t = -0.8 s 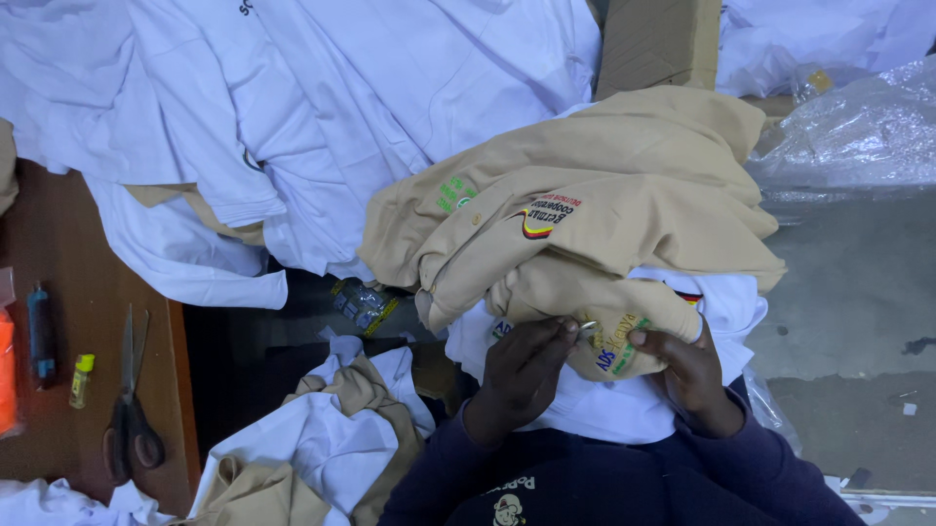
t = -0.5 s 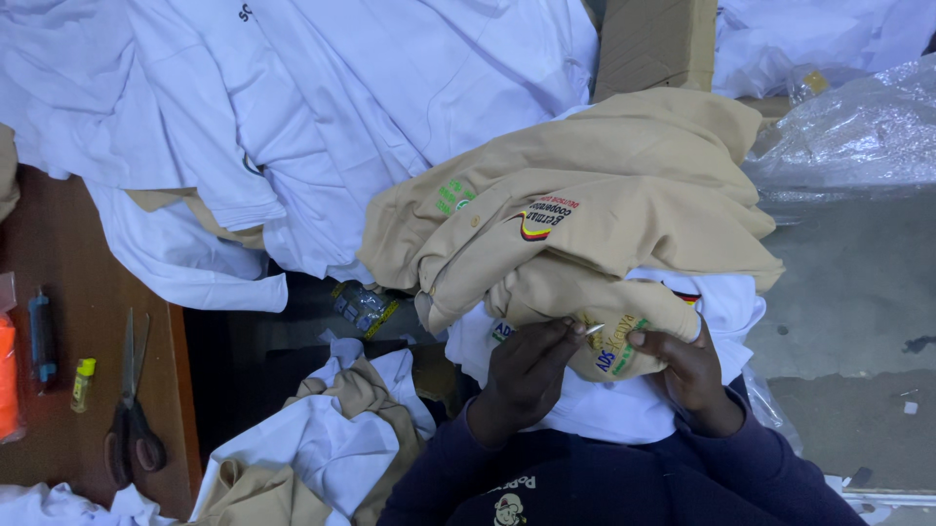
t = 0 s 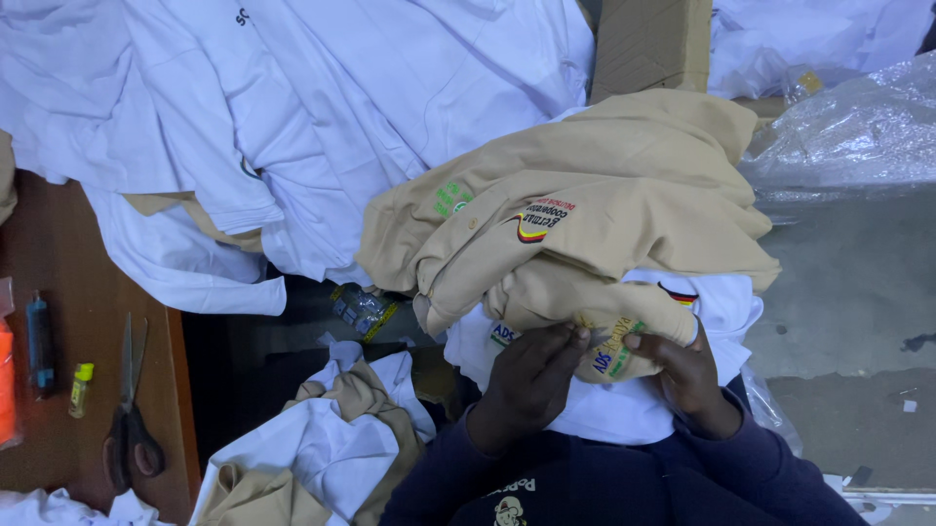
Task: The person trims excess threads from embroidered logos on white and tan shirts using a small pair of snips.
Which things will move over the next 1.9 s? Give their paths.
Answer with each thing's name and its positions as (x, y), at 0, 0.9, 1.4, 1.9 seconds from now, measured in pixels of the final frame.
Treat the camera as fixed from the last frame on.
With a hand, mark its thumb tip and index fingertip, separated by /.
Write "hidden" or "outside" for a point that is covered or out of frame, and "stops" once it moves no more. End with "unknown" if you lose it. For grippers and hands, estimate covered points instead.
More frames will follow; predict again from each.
left hand: (581, 353)/(591, 340) (563, 354)/(580, 336) (574, 351)/(573, 330) (572, 353)/(571, 330)

